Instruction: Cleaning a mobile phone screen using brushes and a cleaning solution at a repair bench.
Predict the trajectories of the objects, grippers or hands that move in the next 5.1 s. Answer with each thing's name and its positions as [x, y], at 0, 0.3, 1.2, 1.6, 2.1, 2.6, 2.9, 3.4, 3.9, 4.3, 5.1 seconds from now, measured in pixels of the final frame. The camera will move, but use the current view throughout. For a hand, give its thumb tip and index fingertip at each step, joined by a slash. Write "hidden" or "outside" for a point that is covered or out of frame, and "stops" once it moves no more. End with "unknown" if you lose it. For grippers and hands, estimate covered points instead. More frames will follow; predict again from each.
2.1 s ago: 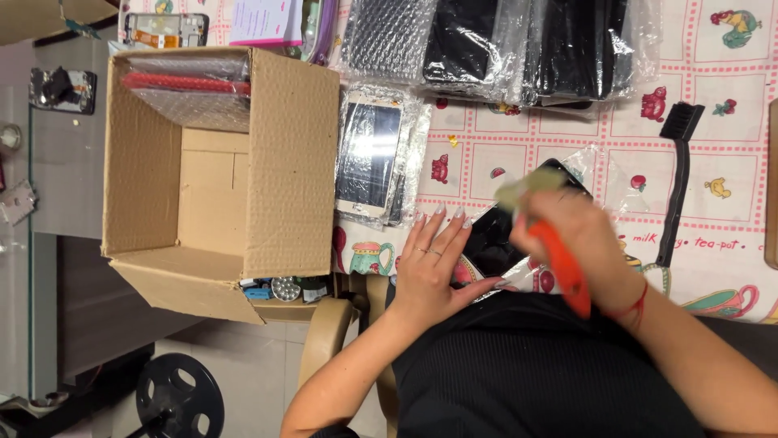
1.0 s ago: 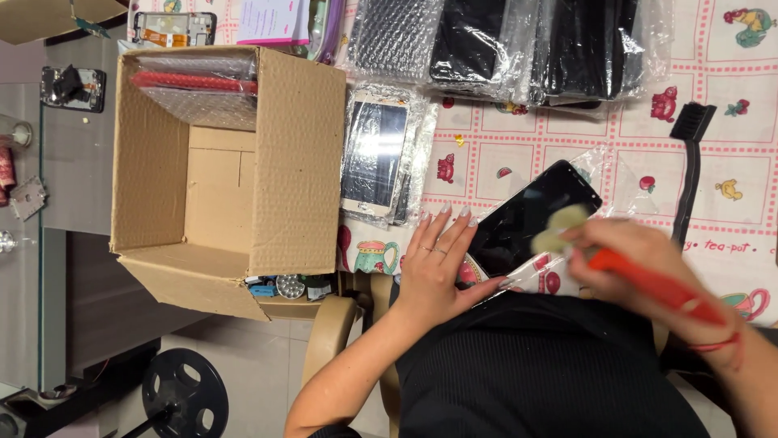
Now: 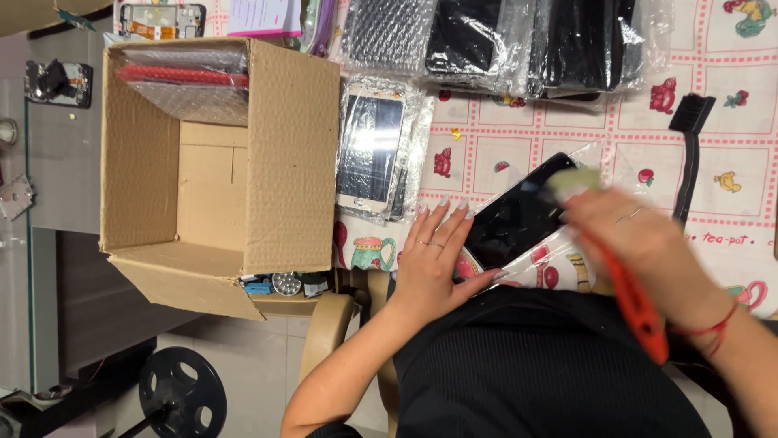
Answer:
orange-handled paintbrush: [611, 262] [578, 287] [591, 282] [581, 306] [594, 278] [578, 295] [579, 295] [589, 250] [548, 280] [566, 266] [573, 309]
right hand: [573, 235]/[567, 212] [544, 264]/[537, 246] [612, 223]/[561, 209] [546, 260]/[546, 238] [554, 226]/[557, 216] [541, 245]/[541, 235] [548, 246]/[548, 237] [567, 200]/[565, 190] [514, 235]/[505, 223] [530, 224]/[516, 208] [526, 280]/[526, 270]

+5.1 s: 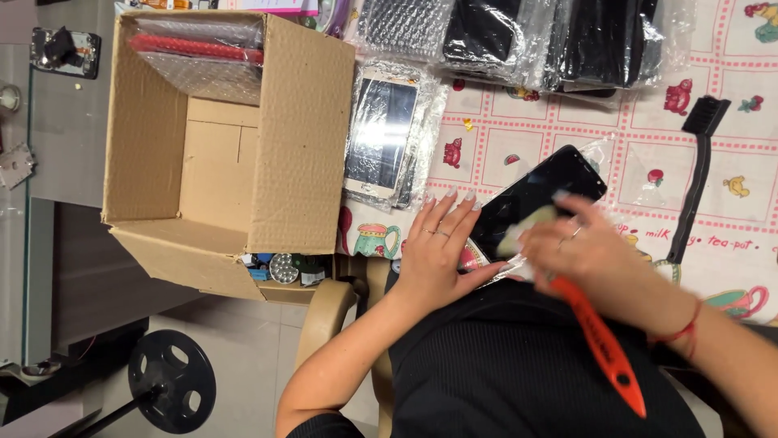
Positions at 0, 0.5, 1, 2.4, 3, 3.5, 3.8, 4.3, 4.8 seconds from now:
orange-handled paintbrush: [577, 304] [566, 283] [560, 314] [559, 312] [548, 307] [536, 301] [534, 313] [589, 273] [596, 271]
right hand: [531, 274]/[532, 264] [527, 245]/[514, 227] [524, 297]/[502, 261] [535, 297]/[505, 248] [526, 284]/[503, 240] [515, 263]/[495, 231] [520, 269]/[502, 244] [580, 252]/[570, 212] [576, 240]/[554, 212]

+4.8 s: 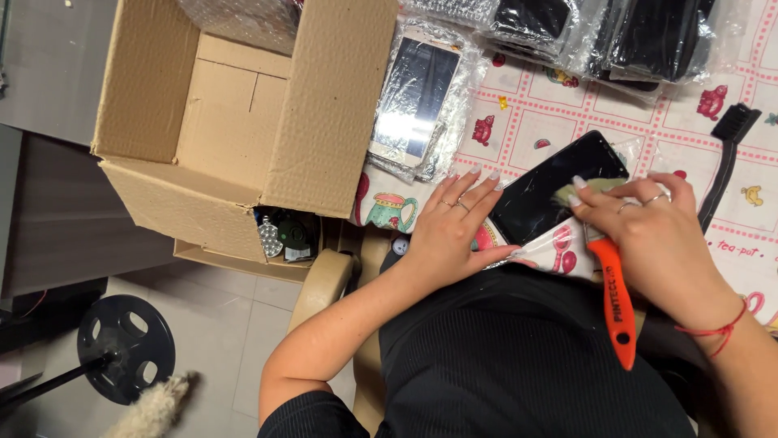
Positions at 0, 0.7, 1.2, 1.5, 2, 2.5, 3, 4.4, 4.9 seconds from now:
orange-handled paintbrush: [608, 265] [561, 273] [545, 303] [592, 225] [594, 233] [595, 271] [687, 196] outside outside
black phone screen: [556, 189] [556, 189] [556, 189] [556, 189] [556, 189] [556, 189] [556, 189] [560, 189] [601, 191]
left hand: [519, 250]/[500, 193] [517, 247]/[499, 194] [514, 244]/[501, 193] [519, 245]/[501, 193] [517, 246]/[500, 193] [519, 248]/[499, 195] [518, 248]/[499, 192] [526, 245]/[503, 209] [537, 269]/[488, 226]
right hand: [590, 233]/[573, 204] [558, 241]/[538, 207] [532, 261]/[511, 245] [581, 203]/[572, 170] [584, 206]/[560, 170] [570, 238]/[550, 207] [708, 191]/[679, 151] [665, 165]/[639, 154] [633, 244]/[625, 165]

